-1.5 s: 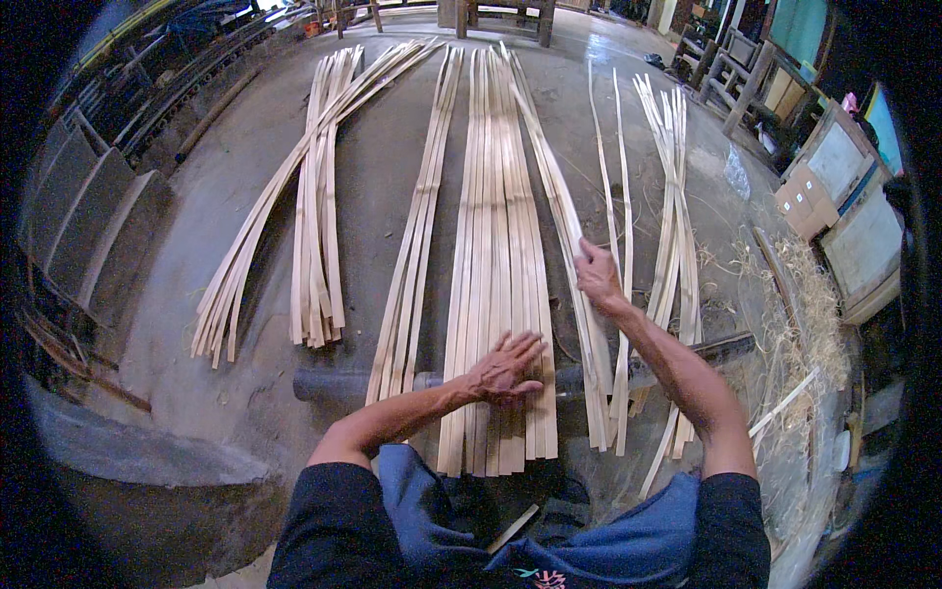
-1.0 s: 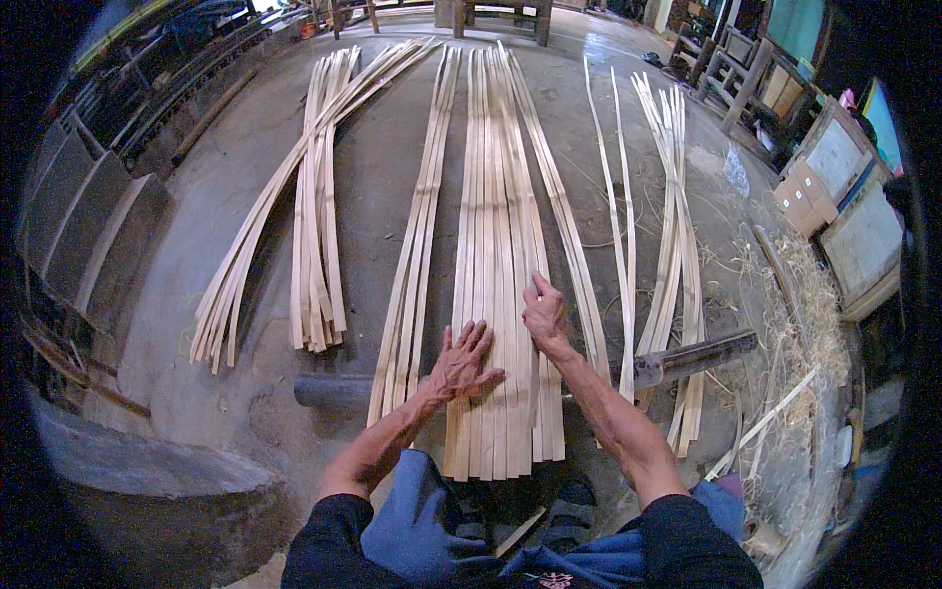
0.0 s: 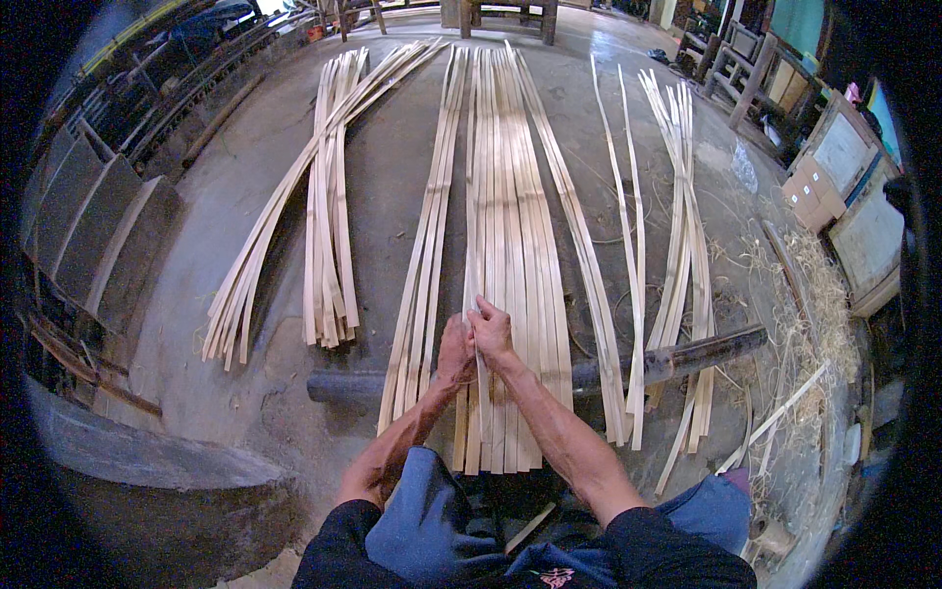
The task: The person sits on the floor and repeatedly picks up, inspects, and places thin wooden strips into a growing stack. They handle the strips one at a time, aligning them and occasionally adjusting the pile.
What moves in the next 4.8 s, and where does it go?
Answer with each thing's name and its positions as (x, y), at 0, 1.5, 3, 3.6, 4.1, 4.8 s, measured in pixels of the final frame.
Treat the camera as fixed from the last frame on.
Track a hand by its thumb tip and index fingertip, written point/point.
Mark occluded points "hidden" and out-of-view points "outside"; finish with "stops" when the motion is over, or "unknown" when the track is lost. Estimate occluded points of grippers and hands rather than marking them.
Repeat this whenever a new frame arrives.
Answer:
left hand: (475, 332)/(464, 314) (518, 384)/(518, 350) (515, 421)/(516, 353) unknown
right hand: (468, 312)/(479, 295) (532, 329)/(540, 312) (525, 337)/(535, 318) (515, 352)/(522, 344) (514, 346)/(520, 335) (526, 342)/(530, 331)

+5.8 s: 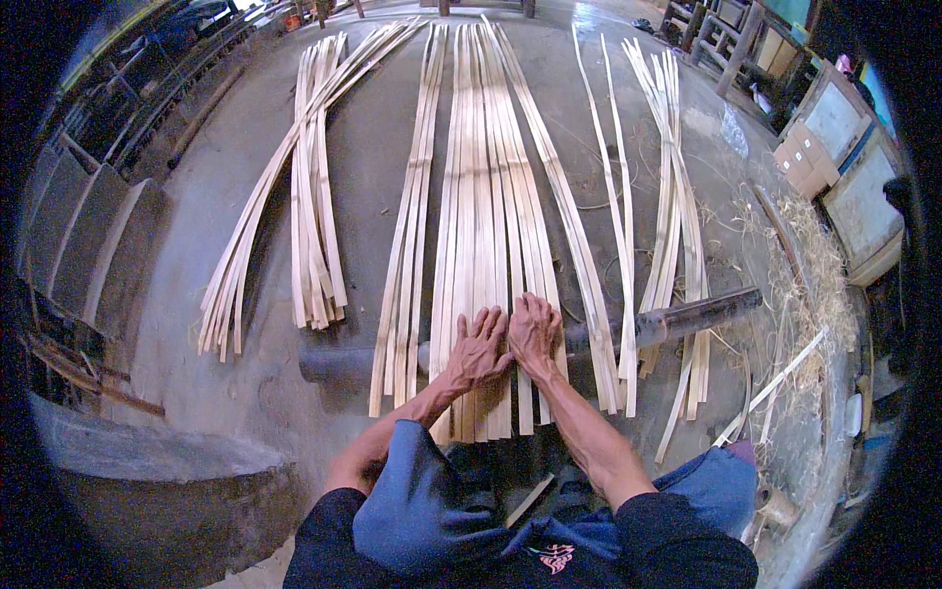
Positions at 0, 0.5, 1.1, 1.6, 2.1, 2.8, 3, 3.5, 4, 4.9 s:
narrow wavy bamboo strip: (609, 184) (609, 184) (635, 201) (642, 213) (602, 201) (583, 184) stops
left hand: (511, 356)/(502, 316) (507, 351)/(502, 314) (538, 365)/(533, 319) (560, 386)/(566, 342) (559, 383)/(557, 332) (559, 379)/(558, 328) stops
right hand: (517, 315)/(521, 301) (516, 315)/(523, 301) (618, 305)/(627, 301) (639, 312)/(643, 306) (613, 301)/(613, 293) (583, 318)/(588, 306) (577, 317)/(584, 307) (589, 300)/(589, 292) (588, 292)/(580, 289) (580, 282)/(588, 262)

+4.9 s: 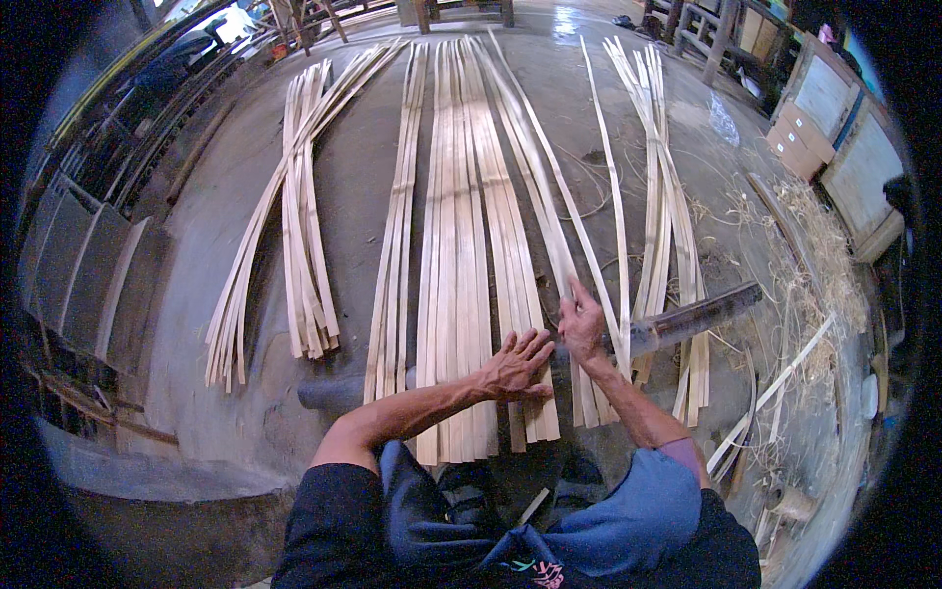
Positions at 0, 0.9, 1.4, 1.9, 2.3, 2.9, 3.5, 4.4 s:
narrow wavy bamboo strip: (567, 199) (567, 199) (567, 199) (567, 199) (567, 199) (567, 199) (567, 199) (578, 225)
pale flat bamboo strip: (548, 218) (424, 229) (418, 233) (409, 232) (420, 229) (404, 229) (405, 230) (413, 235)
left hand: (549, 392)/(552, 341) (446, 332)/(433, 309) (425, 321)/(420, 305) (416, 348)/(401, 324) (414, 348)/(399, 325) (406, 352)/(368, 330) (394, 349)/(363, 320) (478, 350)/(485, 318)
right hand: (564, 297)/(571, 276) (440, 326)/(448, 304) (428, 346)/(438, 326) (421, 351)/(429, 332) (430, 335)/(438, 315) (411, 345)/(418, 335) (407, 343)/(411, 330) (599, 314)/(604, 312)

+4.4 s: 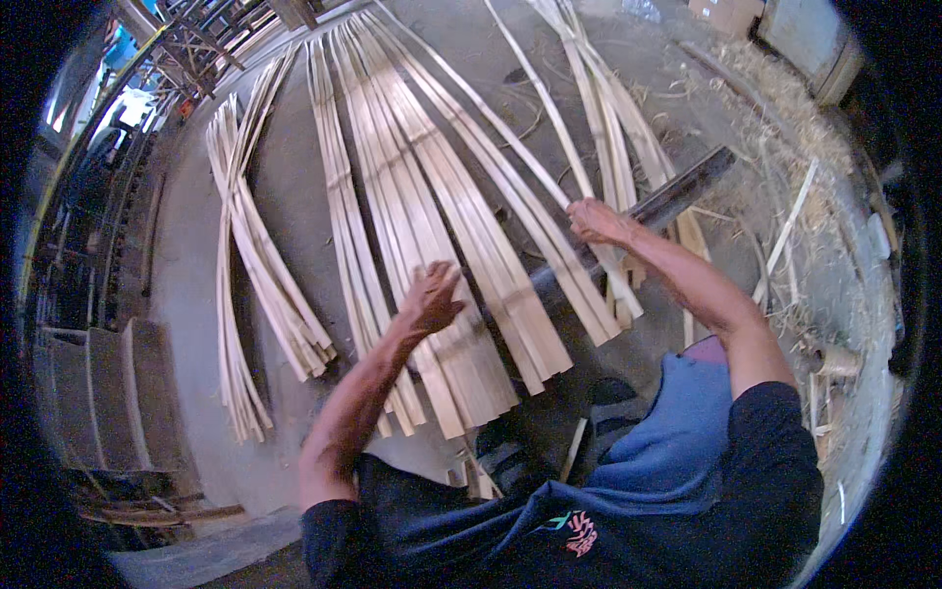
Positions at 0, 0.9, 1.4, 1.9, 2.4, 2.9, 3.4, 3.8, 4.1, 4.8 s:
narrow wavy bamboo strip: (518, 147) (504, 146) (497, 138) stops
long thin bamboo strip: (562, 133) (562, 133) (560, 128) (559, 130) (554, 136) (542, 141) (548, 135) (553, 132) (534, 137) (524, 126)
left hand: (464, 306)/(459, 272) (546, 325)/(531, 274) (554, 326)/(542, 274) (559, 329)/(549, 277) (554, 328)/(548, 278) (553, 326)/(548, 277) (552, 326)/(547, 279) (545, 320)/(531, 275) (547, 319)/(529, 273) (544, 321)/(518, 270)
right hand: (574, 227)/(577, 224) (563, 235)/(557, 215) (575, 215)/(575, 197) (590, 203)/(580, 200) (592, 207)/(582, 206) (587, 220)/(588, 200) (587, 214)/(589, 191) (587, 201)/(590, 192) (587, 217)/(588, 207) (570, 205)/(568, 183)

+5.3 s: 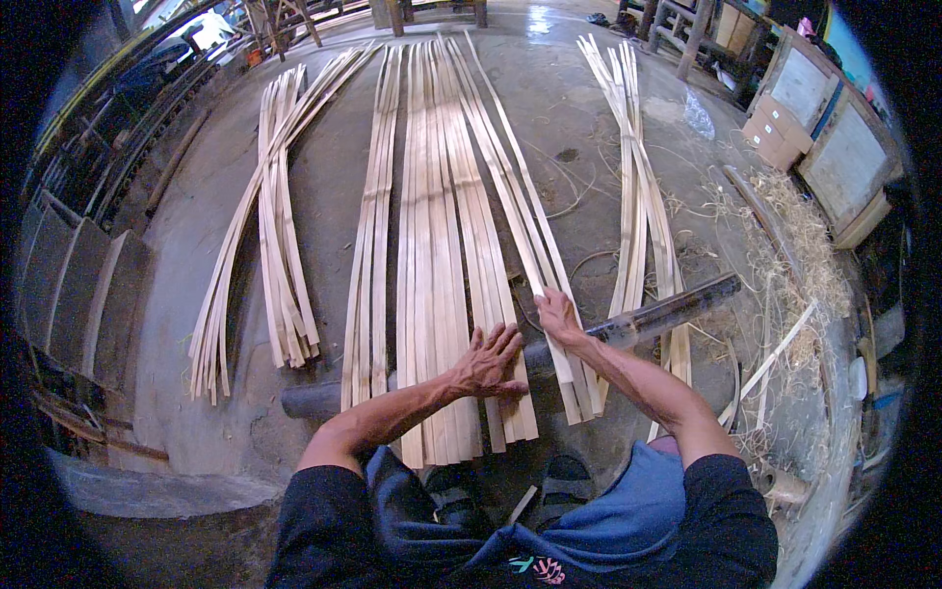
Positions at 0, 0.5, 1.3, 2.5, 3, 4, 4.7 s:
long thin bamboo strip: (514, 221) (491, 221) (499, 233) (497, 252) (497, 252) hidden hidden
pale flat bamboo strip: hidden hidden hidden (518, 253) (515, 256) (527, 191) (580, 204)
right hand: (535, 298)/(542, 299) (514, 335)/(517, 330) (519, 340)/(529, 331) (527, 336)/(529, 317) (523, 340)/(526, 319) (553, 251)/(548, 241) (604, 269)/(602, 272)

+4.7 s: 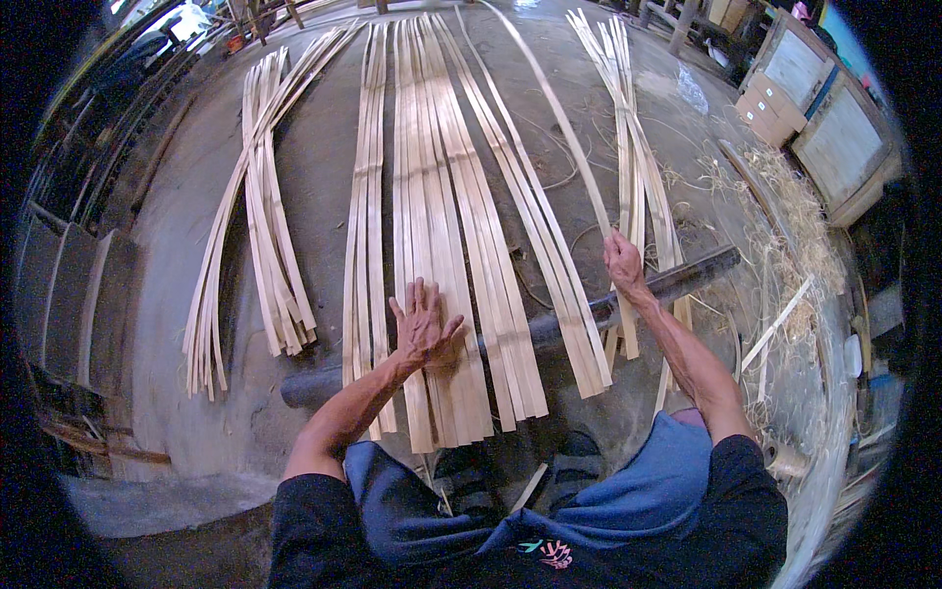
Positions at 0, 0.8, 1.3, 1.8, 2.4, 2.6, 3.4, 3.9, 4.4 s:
pale flat bamboo strip: (584, 174) (577, 198) (563, 185) stops
pale flat bamboo strip: hidden (521, 202) (521, 202) (502, 202) (504, 203) (498, 199) stops
pale flat bamboo strip: hidden hidden hidden (530, 197) (530, 197) (530, 197) (528, 193) (507, 198) (504, 198)
left hand: (462, 320)/(435, 285) (534, 365)/(532, 321) (532, 366)/(532, 321) (530, 365)/(523, 314) (530, 365)/(520, 311) (529, 365)/(521, 311) (532, 367)/(531, 320) stops
right hand: (605, 241)/(603, 244) (580, 276)/(576, 273) (550, 295)/(557, 285) (531, 308)/(536, 290) (529, 311)/(533, 275) (522, 303)/(527, 270) (553, 285)/(556, 267) (524, 283)/(533, 250) (519, 283)/(531, 253)

